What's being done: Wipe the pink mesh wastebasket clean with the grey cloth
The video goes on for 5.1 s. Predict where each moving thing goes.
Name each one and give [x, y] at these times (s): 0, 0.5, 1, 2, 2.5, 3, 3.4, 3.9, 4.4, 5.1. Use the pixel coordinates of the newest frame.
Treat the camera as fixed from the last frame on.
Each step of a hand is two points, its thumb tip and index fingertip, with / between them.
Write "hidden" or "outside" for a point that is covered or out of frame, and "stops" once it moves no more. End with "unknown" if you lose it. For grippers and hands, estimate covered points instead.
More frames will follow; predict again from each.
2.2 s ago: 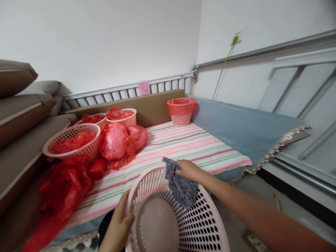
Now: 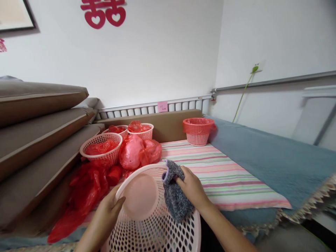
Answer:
pink mesh wastebasket: [151, 210] [154, 211] [148, 206] [147, 206] [147, 210] [142, 207] [148, 213] [142, 203] [145, 207] [144, 205]
grey cloth: [176, 193] [157, 176] [170, 184] [172, 184] [161, 173] [170, 190] [160, 176] [169, 184] [165, 174] [174, 185]
left hand: [126, 194]/[128, 182] [140, 178]/[147, 169] [127, 180]/[132, 171] [129, 169]/[131, 169] [139, 165]/[143, 164] [131, 166]/[132, 166] [141, 169]/[146, 165] [127, 170]/[131, 167] [139, 164]/[141, 164] [132, 165]/[133, 165]
right hand: [177, 175]/[177, 174] [154, 169]/[154, 164] [174, 169]/[176, 167] [173, 167]/[175, 165] [158, 161]/[159, 157] [173, 172]/[175, 172] [158, 165]/[159, 161] [171, 171]/[174, 170] [163, 162]/[164, 159] [175, 170]/[175, 167]

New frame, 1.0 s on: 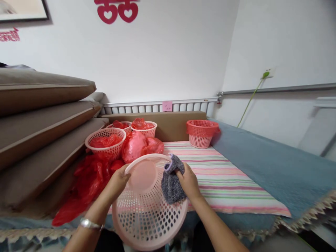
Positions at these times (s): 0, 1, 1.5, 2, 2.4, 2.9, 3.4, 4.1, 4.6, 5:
pink mesh wastebasket: [150, 200] [149, 200] [150, 203] [144, 200] [151, 206] [144, 196] [147, 201] [146, 198] [143, 198] [136, 202]
grey cloth: [172, 181] [174, 181] [165, 170] [172, 187] [163, 172] [171, 181] [168, 171] [176, 183] [167, 173] [168, 190]
left hand: [132, 173]/[136, 165] [133, 163]/[135, 164] [144, 160]/[147, 160] [136, 161]/[136, 161] [145, 164]/[150, 161] [131, 164]/[135, 161] [143, 159]/[145, 159] [137, 160]/[137, 160] [137, 158]/[137, 159] [127, 165]/[126, 165]
right hand: [177, 167]/[178, 166] [176, 165]/[178, 163] [162, 158]/[163, 154] [176, 170]/[178, 170] [162, 161]/[163, 158] [174, 169]/[176, 168] [167, 159]/[168, 157] [177, 167]/[178, 165] [168, 161]/[170, 159] [172, 172]/[173, 171]

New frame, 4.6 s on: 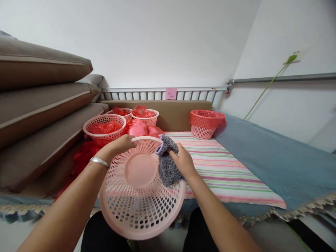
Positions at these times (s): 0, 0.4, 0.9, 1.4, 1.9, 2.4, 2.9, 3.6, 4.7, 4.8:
pink mesh wastebasket: [142, 186] [134, 191] [150, 185] [141, 179] [146, 183] [144, 187] [141, 178] [145, 185] [143, 189] [143, 190]
grey cloth: [168, 162] [169, 180] [163, 162] [171, 180] [172, 170] [172, 174] [171, 177] [176, 171] [169, 170] [169, 172]
left hand: [137, 146]/[137, 147] [125, 153]/[125, 152] [139, 151]/[140, 153] [125, 158]/[126, 156] [135, 151]/[138, 150] [135, 154]/[138, 153] [132, 149]/[134, 148] [143, 144]/[141, 146] [138, 151]/[139, 151] [141, 150]/[142, 151]
right hand: [170, 150]/[172, 149] [174, 162]/[175, 161] [162, 153]/[164, 148] [177, 167]/[178, 163] [171, 160]/[173, 156] [170, 162]/[172, 158] [174, 165]/[177, 162] [176, 159]/[178, 156] [169, 158]/[170, 154] [168, 158]/[170, 155]

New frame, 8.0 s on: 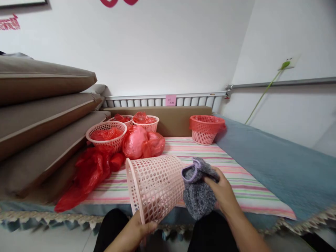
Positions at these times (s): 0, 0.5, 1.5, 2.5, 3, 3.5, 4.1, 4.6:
pink mesh wastebasket: [155, 188] [149, 188] [146, 195] [139, 181] [145, 182] [152, 183] [157, 199] [158, 197]
grey cloth: [199, 188] [181, 182] [179, 182] [163, 174] [142, 169] [186, 184] [179, 197] [158, 207]
left hand: [159, 224]/[161, 198] [152, 210]/[155, 190] [148, 232]/[151, 201] [144, 197]/[154, 184] unknown
right hand: [202, 173]/[204, 167] [182, 168]/[182, 164] [179, 165]/[179, 160] [160, 159]/[164, 158] [143, 164]/[138, 156] [187, 166]/[186, 163] [178, 175]/[179, 175] [159, 189]/[154, 180]

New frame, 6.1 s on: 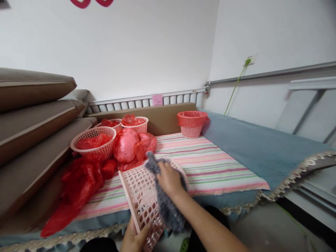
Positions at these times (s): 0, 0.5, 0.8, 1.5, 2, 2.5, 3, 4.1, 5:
pink mesh wastebasket: [152, 197] [149, 201] [156, 193] [151, 201] [159, 195] [154, 203] [161, 196] [150, 187] [153, 189]
grey cloth: [166, 195] [175, 189] [146, 205] [180, 186] [145, 207] [186, 188] [145, 211] [173, 190] [182, 180]
left hand: [149, 218]/[141, 199] [151, 219]/[147, 200] [154, 223]/[150, 217] [146, 206]/[138, 185] [145, 212]/[133, 192] [149, 217]/[141, 196] [149, 219]/[134, 194] [146, 202]/[137, 183] [149, 200]/[137, 183]
right hand: [162, 174]/[160, 168] [168, 168]/[170, 166] [132, 193]/[133, 186] [177, 166]/[179, 164] [131, 196]/[130, 189] [182, 167]/[183, 164] [132, 195]/[131, 188] [168, 172]/[168, 168] [183, 165]/[183, 162]

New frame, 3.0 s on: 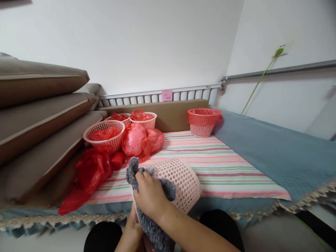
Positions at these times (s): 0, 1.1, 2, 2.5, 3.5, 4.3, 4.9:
pink mesh wastebasket: [167, 193] [156, 182] [159, 184] [161, 181] [162, 182] [155, 193] [162, 189]
grey cloth: [150, 204] [179, 188] [189, 178] [157, 195] [148, 189] [185, 181] [159, 201]
left hand: [154, 213]/[140, 187] [151, 197]/[143, 177] [154, 195]/[143, 177] [154, 206]/[143, 185] [149, 208]/[139, 186] [153, 204]/[144, 181] [152, 212]/[145, 186]
right hand: [138, 188]/[137, 181] [174, 169]/[175, 165] [191, 163]/[191, 160] [147, 184]/[146, 176] [139, 187]/[137, 180] [184, 160]/[186, 157] [151, 177]/[150, 171]

